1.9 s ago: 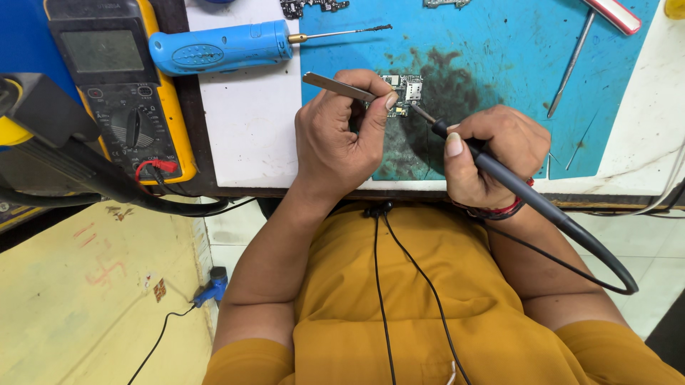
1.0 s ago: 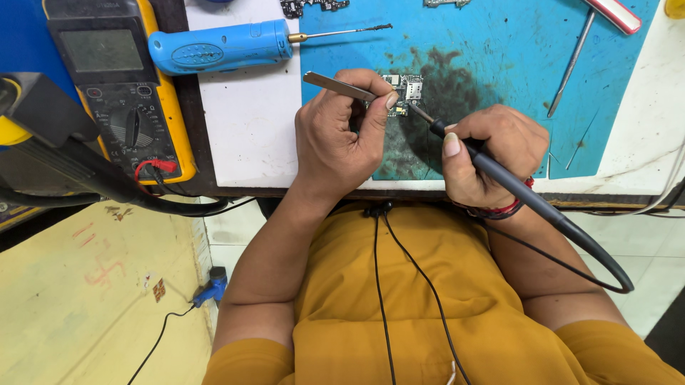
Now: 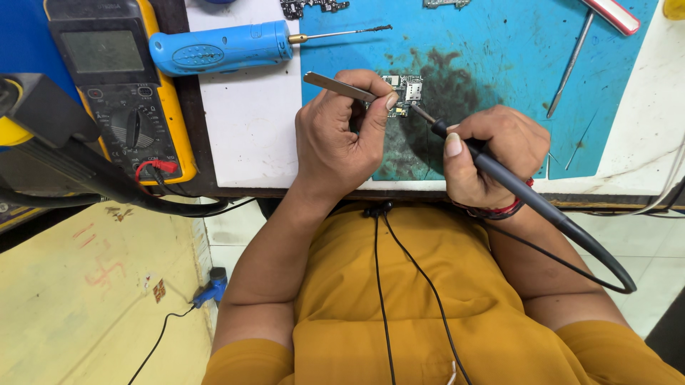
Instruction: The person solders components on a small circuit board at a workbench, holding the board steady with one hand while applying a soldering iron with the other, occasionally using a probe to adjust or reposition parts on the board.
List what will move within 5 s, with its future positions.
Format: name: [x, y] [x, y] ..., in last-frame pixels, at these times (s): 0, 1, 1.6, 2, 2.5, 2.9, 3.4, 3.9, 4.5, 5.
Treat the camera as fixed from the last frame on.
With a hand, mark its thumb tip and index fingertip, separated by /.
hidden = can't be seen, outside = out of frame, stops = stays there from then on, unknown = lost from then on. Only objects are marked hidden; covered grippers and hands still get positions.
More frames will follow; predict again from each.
dark grey soldering iron: [506, 176] [506, 177] [507, 176] [507, 176] [510, 174] [432, 143] [427, 139] [434, 115] [503, 155] [510, 184]
metal tweezers: [348, 89] [347, 90] [348, 90] [347, 90] [347, 90] [319, 92] [286, 92] [281, 103] [322, 122] [342, 158]
small circuit board with SIM slot: [400, 92] [400, 92] [400, 92] [400, 92] [400, 92] [388, 97] [390, 87] [405, 93] [411, 103] [411, 103]
left hand: [391, 94]/[382, 93] [391, 93]/[382, 94] [391, 94]/[382, 93] [391, 94]/[382, 93] [391, 92]/[382, 94] [371, 85]/[360, 82] [326, 78]/[311, 73] [321, 92]/[309, 89] [372, 111]/[359, 108] [384, 135]/[373, 133]
right hand: [451, 131]/[462, 134] [451, 132]/[461, 134] [450, 130]/[462, 134] [452, 131]/[462, 133] [464, 123]/[469, 115] [415, 119]/[410, 85] [412, 124]/[401, 76] [386, 122]/[420, 57] [455, 117]/[472, 91] [440, 134]/[448, 130]

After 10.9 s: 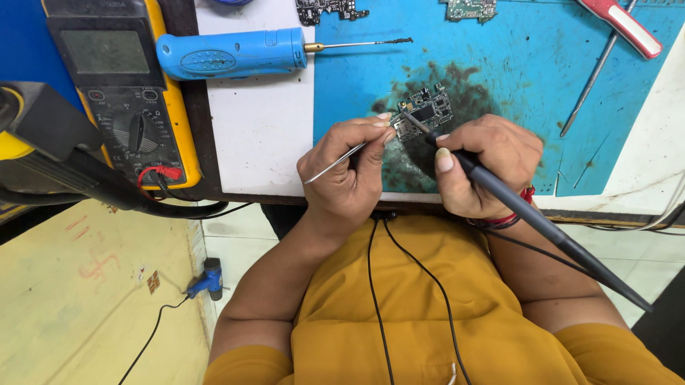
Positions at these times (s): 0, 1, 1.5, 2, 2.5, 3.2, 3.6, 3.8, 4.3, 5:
dark grey soldering iron: [511, 198] [510, 199] [508, 199] [511, 199] [510, 199] [507, 200] [504, 200] [502, 199] [471, 165] [444, 126]
metal tweezers: [345, 157] [345, 156] [345, 157] [344, 157] [344, 157] [341, 156] [340, 153] [340, 150] [337, 138] [329, 124]
small circuit board with SIM slot: [423, 112] [423, 112] [423, 112] [423, 112] [423, 112] [423, 112] [423, 112] [423, 112] [418, 110] [416, 91]
right hand: [441, 144]/[451, 141] [442, 144]/[452, 141] [441, 146]/[451, 141] [443, 144]/[454, 141] [443, 145]/[453, 142] [441, 145]/[450, 142] [439, 143]/[448, 141] [437, 143]/[446, 141] [437, 116]/[439, 98] [410, 117]/[434, 63]

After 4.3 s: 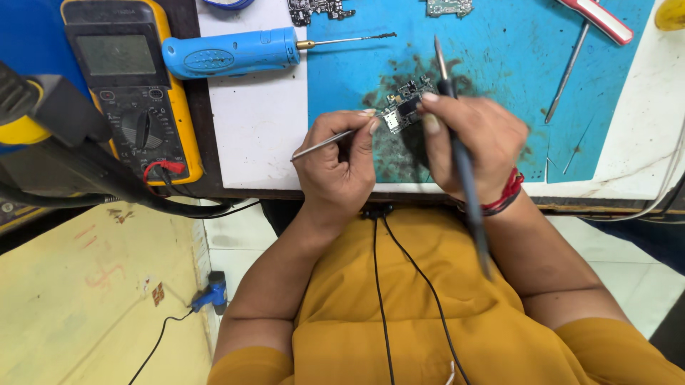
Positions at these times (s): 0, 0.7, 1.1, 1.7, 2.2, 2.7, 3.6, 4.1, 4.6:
dark grey soldering iron: [462, 158] [436, 123] [474, 134] [500, 178] [496, 177] [494, 177] [496, 182] [494, 183] [483, 172]
metal tweezers: [334, 139] [325, 125] [326, 119] [340, 135] stops
small circuit board with SIM slot: [408, 106] [406, 90] stops
left hand: [371, 123]/[362, 120] [365, 113]/[352, 105] [368, 113]/[360, 105] [379, 121]/[373, 117] [375, 119]/[368, 115] stops
right hand: [428, 113]/[428, 95] [403, 117]/[421, 63] [444, 103]/[471, 69] [437, 133]/[445, 129] [433, 130]/[444, 131] [433, 131]/[444, 132] [434, 135]/[445, 134] [433, 136]/[445, 137] [435, 130]/[448, 119]

